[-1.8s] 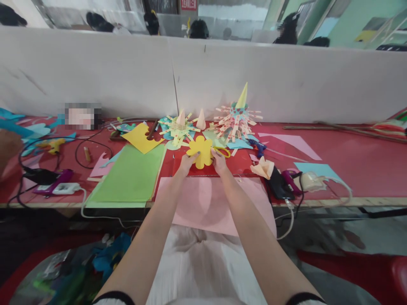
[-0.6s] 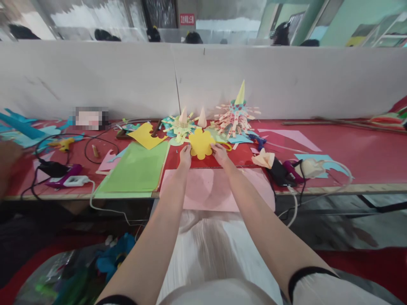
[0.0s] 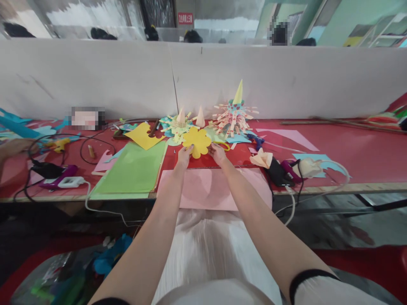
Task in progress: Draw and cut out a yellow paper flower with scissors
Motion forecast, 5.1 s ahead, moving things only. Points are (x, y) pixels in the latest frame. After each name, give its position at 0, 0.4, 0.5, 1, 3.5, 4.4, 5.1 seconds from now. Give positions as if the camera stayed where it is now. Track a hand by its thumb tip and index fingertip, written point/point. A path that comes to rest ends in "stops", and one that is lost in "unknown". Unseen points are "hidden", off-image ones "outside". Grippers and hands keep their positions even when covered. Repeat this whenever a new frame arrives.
yellow paper flower: (196, 141) (197, 144) (197, 144) (198, 146) (196, 137) (191, 134) (190, 136)
scissors with red and yellow handles: (218, 144) (218, 144) (218, 145) (217, 146) (214, 146) (211, 148) (212, 149)
left hand: (194, 145)/(192, 146) (196, 146)/(192, 146) (196, 146)/(192, 146) (198, 146)/(194, 145) (194, 133)/(194, 137) (187, 132)/(187, 136) (187, 133)/(187, 136)
right hand: (210, 142)/(210, 144) (216, 146)/(214, 146) (220, 147)/(218, 146) (214, 154)/(217, 149) (210, 140)/(210, 151) (206, 143)/(207, 154) (208, 145)/(206, 156)

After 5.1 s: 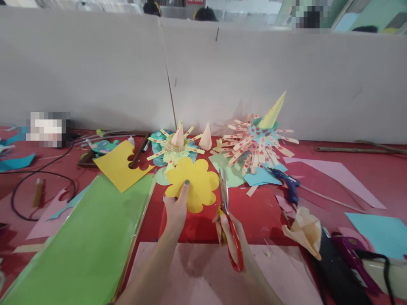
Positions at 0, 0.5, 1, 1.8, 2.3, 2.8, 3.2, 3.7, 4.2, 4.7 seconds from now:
right hand: (222, 214)/(216, 225) (219, 217)/(214, 225) (219, 217)/(216, 227) (222, 223)/(214, 226) (222, 220)/(216, 226) (223, 219)/(217, 227) (223, 219)/(217, 227) (224, 217)/(219, 226) stops

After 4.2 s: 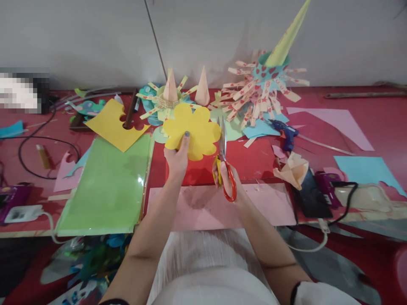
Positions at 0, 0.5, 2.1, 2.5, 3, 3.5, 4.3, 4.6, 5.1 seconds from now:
yellow paper flower: (191, 131) (191, 131) (211, 164) (206, 157) (225, 170) (216, 168) (195, 161) (213, 164) (228, 173)
scissors with red and yellow handles: (223, 158) (223, 157) (248, 157) (239, 167) (257, 173) (248, 182) (231, 200) (235, 202) (256, 203)
left hand: (187, 133)/(186, 132) (186, 133)/(185, 131) (209, 165)/(206, 161) (203, 163)/(199, 156) (221, 198)/(222, 181) (216, 183)/(213, 178) (200, 179)/(197, 165) (221, 184)/(212, 169) (229, 189)/(221, 176)
right hand: (219, 162)/(214, 172) (220, 162)/(215, 172) (229, 158)/(232, 164) (231, 166)/(229, 174) (236, 172)/(237, 167) unknown

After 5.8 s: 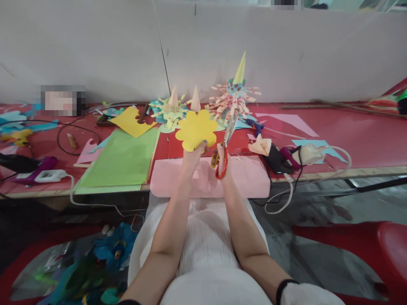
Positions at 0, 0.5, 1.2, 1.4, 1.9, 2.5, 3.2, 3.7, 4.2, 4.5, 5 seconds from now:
yellow paper flower: (196, 130) (186, 126) (185, 125) (185, 126) (187, 128) (188, 129) (186, 128) (185, 128) (189, 129) (213, 140) (213, 147)
scissors with red and yellow handles: (225, 146) (212, 151) (211, 150) (212, 151) (212, 151) (212, 151) (211, 151) (218, 149) (221, 147) (235, 144) (242, 146)
left hand: (206, 141)/(206, 145) (200, 133)/(196, 130) (199, 133)/(196, 130) (200, 134)/(199, 133) (199, 136)/(202, 137) (200, 136)/(201, 136) (200, 134)/(196, 130) (200, 137)/(198, 136) (201, 139)/(206, 140) (204, 144)/(209, 136) (203, 143)/(201, 132)
right hand: (219, 144)/(216, 155) (207, 148)/(206, 160) (204, 151)/(202, 157) (204, 149)/(204, 158) (204, 149)/(205, 159) (204, 149)/(203, 158) (204, 151)/(208, 162) (209, 149)/(212, 161) (211, 148)/(214, 161) (231, 142)/(220, 152) (227, 145)/(227, 153)

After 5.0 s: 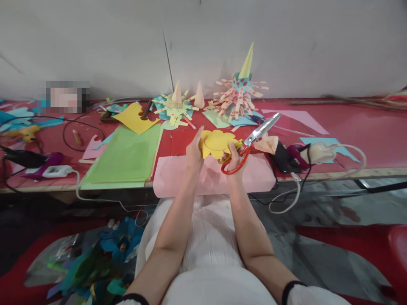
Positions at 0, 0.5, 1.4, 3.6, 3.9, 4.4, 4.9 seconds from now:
yellow paper flower: (218, 144) (215, 140) (207, 136) (194, 129) stops
scissors with red and yellow handles: (248, 143) (243, 143) (237, 141) hidden (215, 147) stops
left hand: (207, 140)/(205, 129) (198, 131)/(208, 135) (204, 141)/(202, 140) (196, 137)/(196, 138) (196, 137)/(195, 137) (197, 138)/(197, 137) (201, 138)/(199, 137)
right hand: (231, 142)/(232, 150) (226, 142)/(230, 150) (222, 141)/(222, 150) unknown

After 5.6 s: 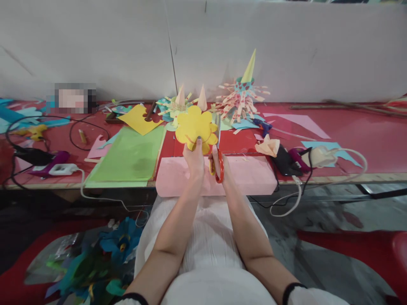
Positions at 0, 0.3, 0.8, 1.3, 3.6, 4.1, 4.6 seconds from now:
yellow paper flower: (196, 129) (195, 128) (194, 127) (194, 127) (197, 138) (207, 133) (205, 136)
scissors with red and yellow handles: (218, 147) (217, 147) (219, 147) (219, 148) (241, 150) stops
right hand: (212, 146)/(211, 159) (212, 145)/(212, 159) (215, 147)/(214, 161) (214, 148)/(215, 162) (211, 140)/(211, 143) (219, 138)/(220, 140) unknown

